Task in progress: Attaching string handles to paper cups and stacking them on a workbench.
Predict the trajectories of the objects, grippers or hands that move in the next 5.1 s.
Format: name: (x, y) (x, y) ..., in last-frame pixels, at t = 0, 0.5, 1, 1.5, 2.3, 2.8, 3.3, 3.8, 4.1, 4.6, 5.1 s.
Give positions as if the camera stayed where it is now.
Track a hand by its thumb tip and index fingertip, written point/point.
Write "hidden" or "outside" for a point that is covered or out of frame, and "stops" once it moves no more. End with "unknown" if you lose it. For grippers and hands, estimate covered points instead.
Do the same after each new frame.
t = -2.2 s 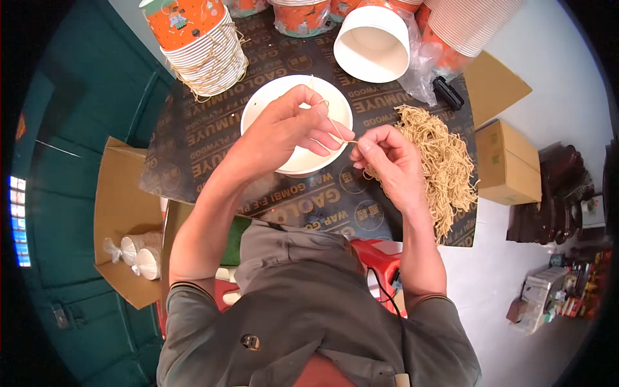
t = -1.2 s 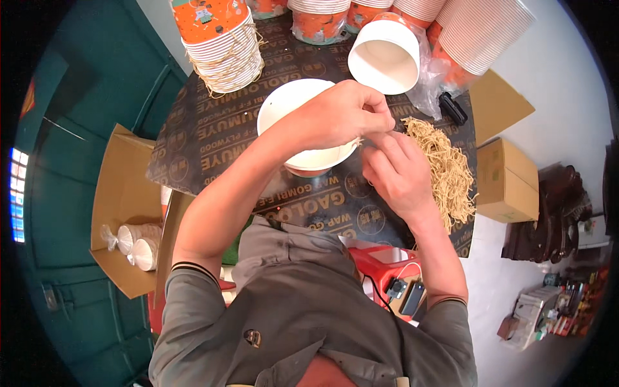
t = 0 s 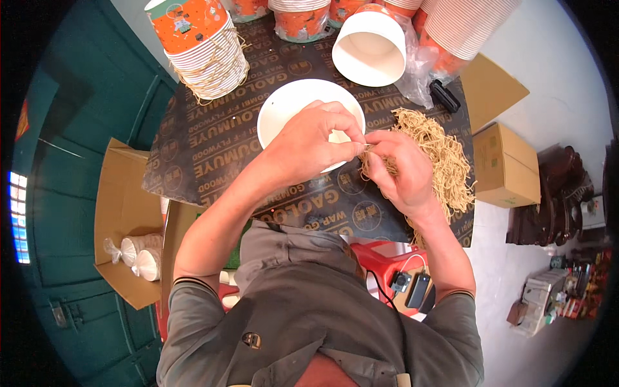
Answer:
orange paper cup with white interior: (309, 126) (309, 126) (309, 126) (309, 126) (309, 126) (313, 124) (321, 120) (274, 110) (263, 110) (255, 110) (253, 102)
piece of tan string: (365, 146) (362, 146) (360, 144) (360, 147) (359, 139) (366, 145) (373, 139) (356, 103) (342, 106) (346, 99) (344, 112)
left hand: (355, 152)/(353, 147) (354, 150)/(351, 145) (352, 147)/(348, 145) (350, 150)/(352, 144) (346, 154)/(347, 148) (350, 157)/(346, 131) (358, 160)/(348, 154) (286, 137)/(280, 135) (257, 128)/(258, 118) (243, 122)/(239, 116) (296, 146)/(296, 123)
right hand: (370, 156)/(376, 150) (365, 148)/(372, 142) (366, 150)/(369, 141) (367, 152)/(368, 148) (361, 150)/(354, 148) (379, 139)/(376, 128) (387, 123)/(385, 116) (442, 66)/(438, 61) (438, 105)/(432, 104) (458, 104)/(455, 105) (423, 86)/(418, 77)

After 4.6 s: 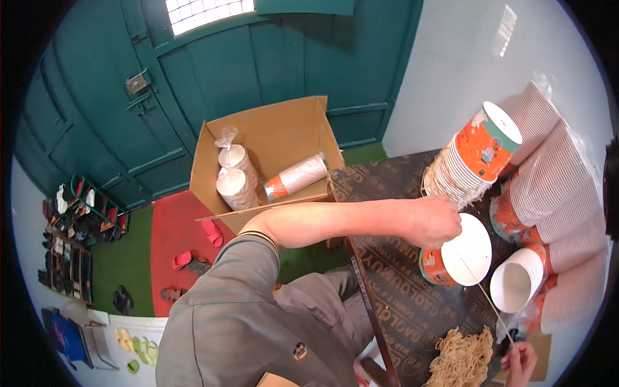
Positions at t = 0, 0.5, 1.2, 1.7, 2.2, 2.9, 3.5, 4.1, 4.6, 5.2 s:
orange paper cup with white interior: (458, 252) (465, 252) (459, 266) (461, 268) (459, 269) (463, 272) (459, 272) (453, 262) (456, 266) (457, 266)
piece of tan string: (486, 294) (483, 303) (466, 299) (468, 298) (460, 305) (459, 309) (453, 308) (455, 292) (461, 292) (461, 293)
left hand: (439, 243)/(440, 236) (449, 293)/(461, 282) (455, 309)/(475, 295) (468, 297)/(473, 292) (464, 302)/(458, 301) (469, 304)/(469, 300) (465, 298)/(466, 290) (445, 284)/(452, 274) (447, 288)/(461, 274) (448, 294)/(461, 278)
right hand: (516, 347)/(514, 346) (521, 327)/(523, 320) (475, 305)/(479, 297) (468, 305)/(471, 300) (469, 307)/(475, 303) (472, 309)/(478, 296) (471, 303)/(468, 300) (458, 299)/(459, 297) (462, 301)/(466, 301) (460, 300)/(465, 302)

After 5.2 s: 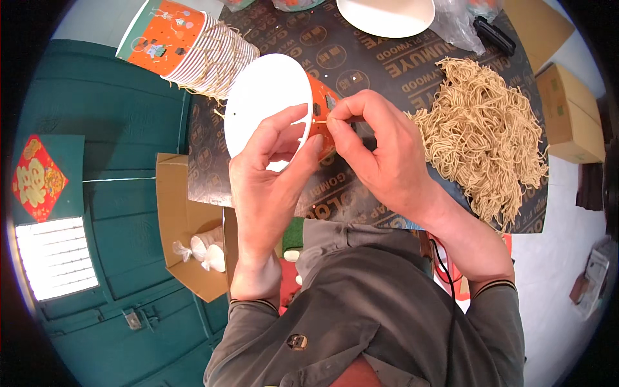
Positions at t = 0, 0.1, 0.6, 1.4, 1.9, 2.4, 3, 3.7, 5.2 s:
orange paper cup with white interior: (280, 113) (279, 111) (263, 118) (220, 158) (217, 159) (182, 180) (181, 176) (223, 153) (204, 165)
piece of tan string: (320, 122) (321, 121) (330, 169) (237, 124) (238, 125) (325, 168) (323, 114) (305, 104) (313, 118)
left hand: (316, 142)/(303, 110) (317, 141)/(308, 109) (322, 126)/(325, 123) (325, 120)/(322, 117) (321, 129)/(319, 126) (311, 119)/(310, 115) (325, 131)/(306, 112) (316, 111)/(319, 111) (314, 106)/(314, 116)
right hand: (335, 125)/(343, 116) (335, 125)/(343, 116) (344, 121)/(349, 112) (354, 116)/(356, 112) (354, 121)/(352, 111) (355, 119)/(336, 98) (326, 101)/(328, 101) (324, 94)/(325, 91) (331, 119)/(329, 110)

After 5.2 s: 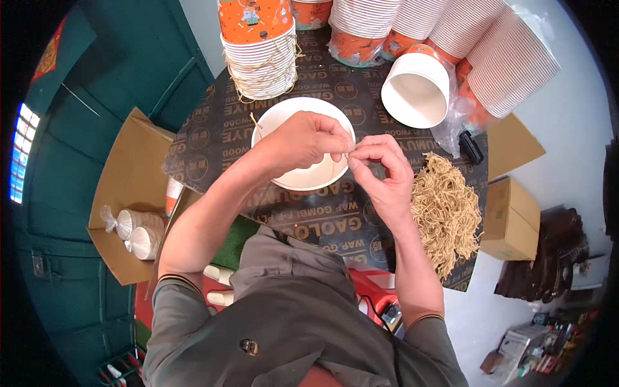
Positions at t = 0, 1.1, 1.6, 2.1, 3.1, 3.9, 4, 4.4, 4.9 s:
orange paper cup with white interior: (303, 146) (303, 146) (303, 146) (303, 146) (303, 146) (303, 146) (303, 146) (328, 146) (340, 132)
piece of tan string: (340, 155) (346, 144) (348, 145) (349, 147) (349, 153) (349, 155) (347, 159) (277, 134) (333, 167)
left hand: (349, 147)/(343, 154) (344, 149)/(344, 142) (346, 148)/(346, 143) (348, 150)/(349, 139) (345, 145)/(339, 144) (341, 121)/(334, 109) (345, 131)/(334, 123) (361, 157)/(333, 175) (332, 167)/(330, 163)
right hand: (352, 162)/(355, 155) (354, 152)/(351, 141) (362, 151)/(359, 151) (363, 150)/(355, 144) (365, 157)/(362, 159) (372, 166)/(370, 170) (371, 165)/(368, 169) (359, 171)/(359, 174) (331, 185)/(333, 180)

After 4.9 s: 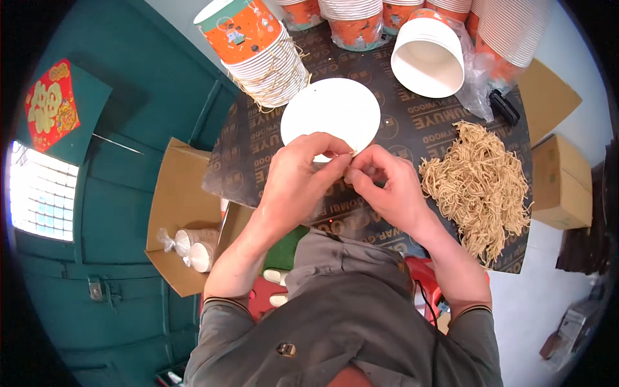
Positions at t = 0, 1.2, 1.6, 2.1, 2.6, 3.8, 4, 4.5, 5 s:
orange paper cup with white interior: (330, 121) (314, 131) (316, 130) (318, 131) (317, 131) (327, 129) stops
piece of tan string: (348, 157) (311, 112) (311, 113) (309, 112) (309, 114) (315, 105) (314, 102) (354, 157) (360, 153)
left hand: (344, 157)/(343, 154) (350, 170)/(348, 164) (349, 170)/(351, 163) (353, 171)/(350, 167) (354, 169)/(349, 163) (355, 171)/(354, 159) (352, 170)/(352, 162) (347, 170)/(345, 164) (363, 172)/(358, 164)
right hand: (352, 174)/(354, 170) (367, 166)/(364, 155) (367, 164)/(364, 155) (374, 165)/(370, 158) (375, 164)/(372, 155) (370, 161)/(371, 159) (368, 162)/(370, 160) (374, 157)/(380, 153) (371, 151)/(374, 145)

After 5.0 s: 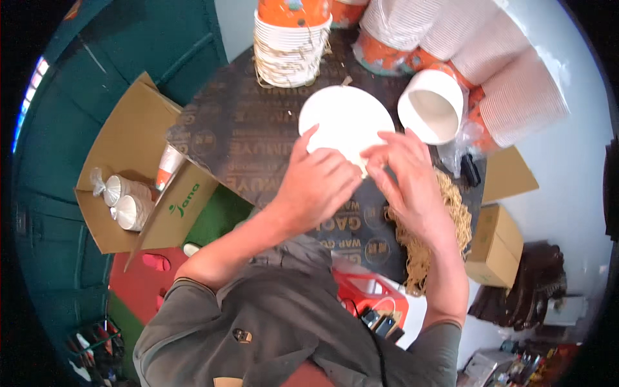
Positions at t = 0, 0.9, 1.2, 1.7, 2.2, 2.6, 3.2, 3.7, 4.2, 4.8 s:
orange paper cup with white interior: (345, 131) (303, 138) (330, 5) outside outside outside outside outside outside hidden
piece of tan string: (360, 166) (273, 84) hidden hidden hidden hidden hidden hidden hidden hidden
orange paper cup with white interior: (429, 111) (429, 111) (429, 111) (429, 111) (429, 111) (431, 115) (426, 114) (422, 124) (339, 168) (337, 158)
left hand: (353, 183)/(352, 175) (260, 95)/(264, 89) outside outside outside (272, 111)/(279, 109) (285, 163)/(291, 158) (327, 182)/(331, 162) (314, 188)/(313, 138) (255, 208)/(257, 181)
right hand: (374, 169)/(378, 165) (329, 216)/(344, 122) (347, 2)/outside outside (338, 9)/outside (445, 128)/(451, 115) (453, 118)/(453, 105) (453, 107)/(457, 104) (379, 149)/(384, 135) (446, 222)/(449, 219)

